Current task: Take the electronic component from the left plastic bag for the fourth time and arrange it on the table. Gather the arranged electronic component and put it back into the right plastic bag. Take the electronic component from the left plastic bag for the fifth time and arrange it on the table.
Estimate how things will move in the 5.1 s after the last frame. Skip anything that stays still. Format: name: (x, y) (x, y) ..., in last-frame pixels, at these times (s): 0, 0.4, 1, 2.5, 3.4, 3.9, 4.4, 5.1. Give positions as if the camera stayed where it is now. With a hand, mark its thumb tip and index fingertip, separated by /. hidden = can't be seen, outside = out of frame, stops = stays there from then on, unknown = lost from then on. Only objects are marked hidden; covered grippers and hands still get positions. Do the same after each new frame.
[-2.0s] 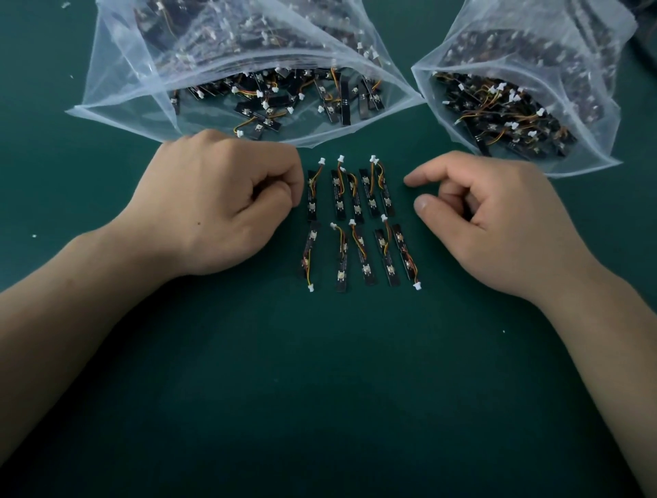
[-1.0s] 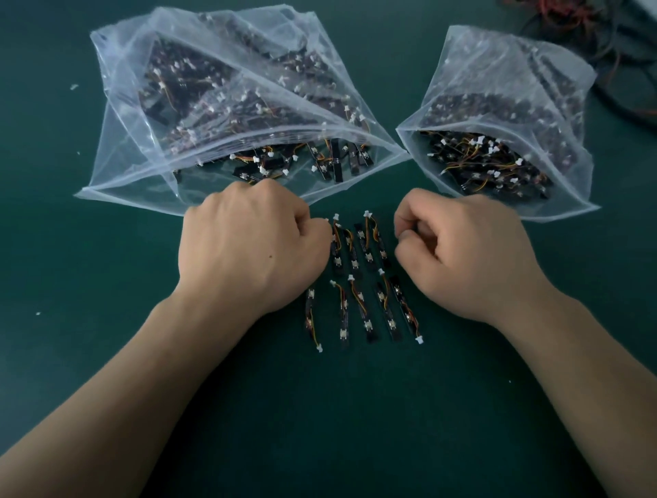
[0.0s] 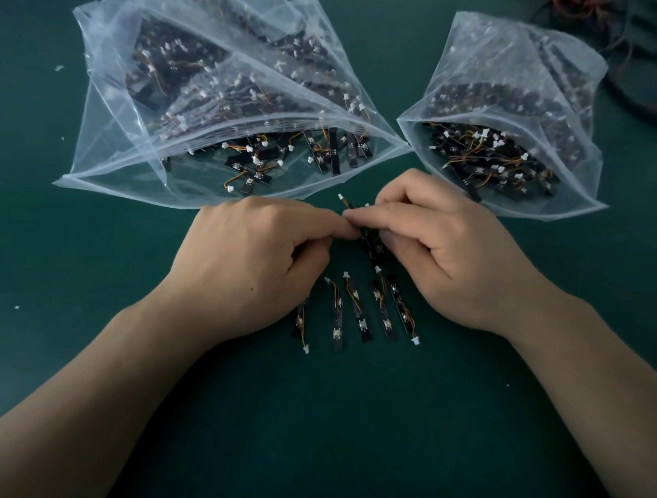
bunch of black wired circuit strips: (364, 267) (378, 279) (387, 298) (370, 271) (357, 250) (453, 134) (439, 150) hidden
left hand: (320, 232)/(358, 228) (296, 249)/(343, 249) (272, 300)/(338, 273) (349, 287)/(347, 270) (336, 272)/(344, 202) (337, 271)/(347, 234) (337, 272)/(349, 238) (338, 270)/(349, 248)
right hand: (389, 224)/(354, 208) (398, 231)/(392, 227) (458, 260)/(460, 267) (357, 289)/(361, 233) (377, 255)/(384, 254) (462, 146)/(479, 144) (443, 157)/(443, 157) (441, 162)/(442, 178)

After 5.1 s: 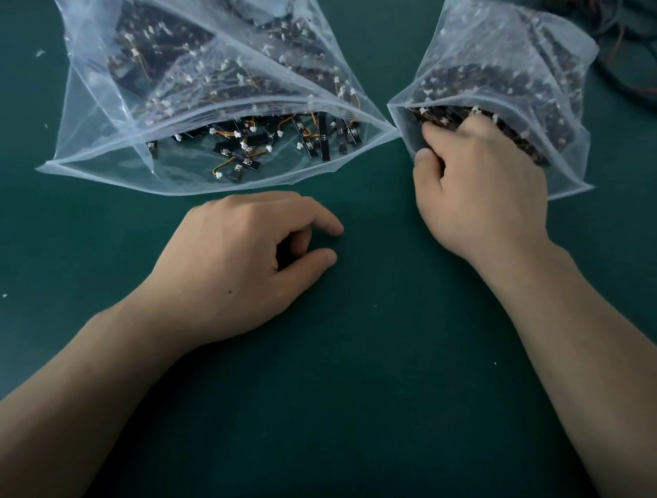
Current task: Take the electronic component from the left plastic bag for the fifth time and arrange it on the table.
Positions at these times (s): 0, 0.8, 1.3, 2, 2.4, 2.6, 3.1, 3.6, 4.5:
black circuit strip with orange wire: hidden hidden hidden (357, 243) (355, 248) (350, 259) (371, 294) (370, 311) (331, 293)
black circuit strip with orange wire: hidden hidden hidden (350, 222) (356, 226) (364, 232) (382, 275) (378, 286) (379, 283)
black circuit strip with orange wire: hidden hidden hidden (281, 205) (281, 238) (290, 242) (289, 247) (300, 283) (300, 283)
left hand: (328, 254)/(338, 232) (280, 201)/(282, 169) (289, 210)/(298, 166) (240, 234)/(294, 209) (251, 235)/(283, 229) (280, 244)/(304, 230) (286, 246)/(310, 244) (354, 283)/(339, 227) (307, 304)/(364, 194)
right hand: (430, 146)/(432, 162) (305, 203)/(330, 138) (307, 217)/(314, 154) (391, 219)/(367, 199) (362, 242)/(363, 226) (365, 250)/(372, 249) (383, 247)/(373, 240) (386, 263)/(367, 257) (404, 255)/(403, 267)

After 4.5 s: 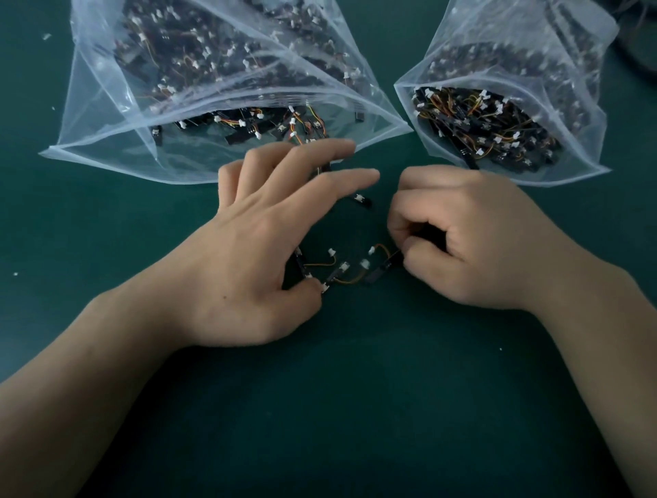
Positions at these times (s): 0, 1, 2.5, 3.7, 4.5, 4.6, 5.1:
black circuit strip with orange wire: (335, 277) (340, 276) (346, 278) (345, 278) (354, 277) (354, 278) (356, 284)
black circuit strip with orange wire: (383, 268) (356, 283) (364, 284) (375, 282) (372, 281) stops
left hand: (311, 287)/(369, 177) (329, 286)/(366, 194) (351, 302)/(356, 258) (374, 312)/(354, 256) (365, 306)/(353, 256) (366, 289)/(354, 247) (302, 264)/(303, 268)
right hand: (410, 239)/(408, 251) (376, 266)/(377, 263) (382, 263)/(375, 258) (366, 303)/(378, 256) (365, 322)/(370, 254) (365, 322)/(367, 250) (359, 319)/(358, 251)

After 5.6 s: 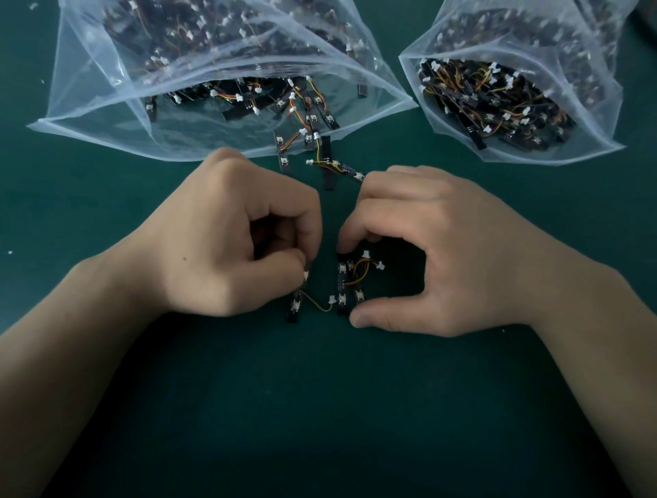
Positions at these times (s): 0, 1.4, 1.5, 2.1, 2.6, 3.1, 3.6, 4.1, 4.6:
black circuit strip with orange wire: (300, 292) (322, 266) (325, 276) (323, 291) (322, 303) (322, 303) (322, 292) (327, 290) (325, 296)
left hand: (293, 263)/(305, 265) (329, 280)/(331, 286) (342, 294)/(341, 298) (331, 297)/(329, 269) (343, 269)/(349, 280) (337, 279)/(347, 279) (345, 314)/(357, 283) (349, 308)/(349, 277) (331, 298)/(326, 281)
right hand: (345, 317)/(344, 254) (347, 311)/(348, 247) (345, 314)/(345, 245) (356, 315)/(354, 247) (354, 313)/(355, 250) (363, 317)/(364, 256) (365, 319)/(363, 257) (362, 323)/(361, 254) (364, 319)/(354, 255)

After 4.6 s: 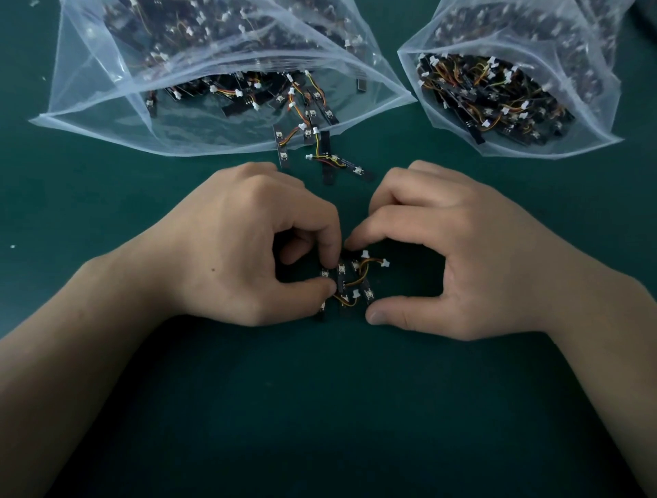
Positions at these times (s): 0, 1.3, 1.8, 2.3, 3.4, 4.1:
black circuit strip with orange wire: (324, 289) (325, 280) (322, 286) (322, 286) (321, 288) (322, 306)
left hand: (331, 291)/(326, 274) (335, 281)/(343, 269) (318, 279)/(327, 271) (318, 281)/(336, 270) (326, 282)/(345, 266) (348, 278)/(337, 274)
right hand: (363, 311)/(353, 249) (353, 314)/(360, 240) (361, 320)/(356, 245) (366, 315)/(348, 250) (355, 315)/(356, 245) (356, 330)/(363, 256)

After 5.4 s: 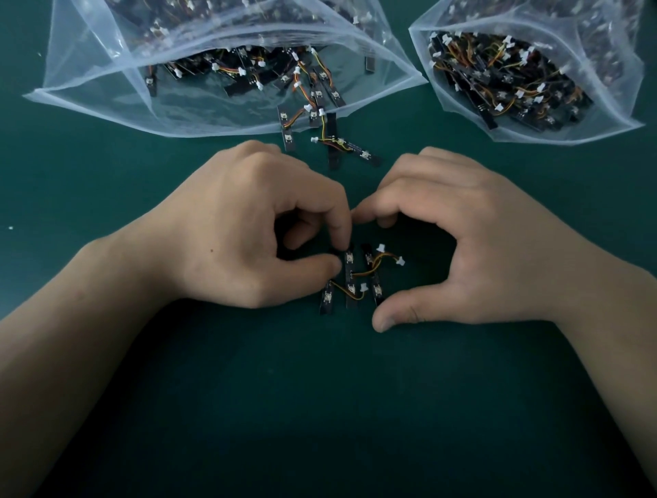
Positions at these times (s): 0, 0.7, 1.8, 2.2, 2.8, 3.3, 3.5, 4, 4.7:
black circuit strip with orange wire: (354, 149) (354, 149) (380, 163) (379, 172) (394, 171) stops
black circuit strip with orange wire: (333, 142) (333, 142) (340, 163) (327, 165) (314, 169) (307, 177) (302, 183) (328, 199) (323, 148)
left hand: (335, 265)/(339, 253) (333, 260)/(328, 259) (310, 176)/(346, 149) (306, 176)/(342, 157) (320, 169)/(327, 161) (301, 188)/(332, 166) (327, 186)/(327, 161) (351, 191)/(332, 198) (317, 137)/(305, 141)
right hand: (368, 324)/(358, 225) (382, 316)/(359, 218) (400, 180)/(396, 158) (398, 180)/(404, 182) (410, 179)/(428, 191) (409, 169)/(398, 149) (401, 179)/(398, 154) stops

